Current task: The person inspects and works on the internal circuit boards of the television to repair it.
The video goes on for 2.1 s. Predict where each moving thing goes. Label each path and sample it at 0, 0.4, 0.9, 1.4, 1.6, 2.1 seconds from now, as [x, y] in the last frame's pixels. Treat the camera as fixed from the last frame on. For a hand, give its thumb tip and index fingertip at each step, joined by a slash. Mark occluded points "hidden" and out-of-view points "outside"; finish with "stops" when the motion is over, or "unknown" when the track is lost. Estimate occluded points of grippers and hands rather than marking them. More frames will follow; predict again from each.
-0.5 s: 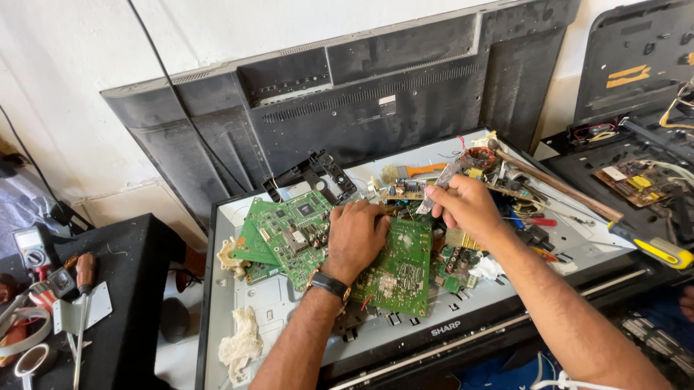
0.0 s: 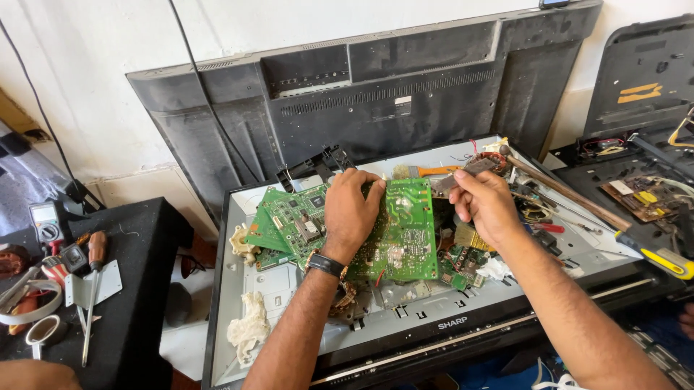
green circuit board with solder side up: [398, 232] [396, 253] [398, 267] stops
flat metal blade tool: [461, 177] [444, 192] [425, 218] stops
left hand: [382, 184]/[378, 185] [390, 203]/[386, 205] [391, 221]/[386, 221] stops
right hand: [457, 174]/[456, 186] [435, 196]/[432, 203] [412, 226]/[433, 244] [414, 230]/[428, 247] stops

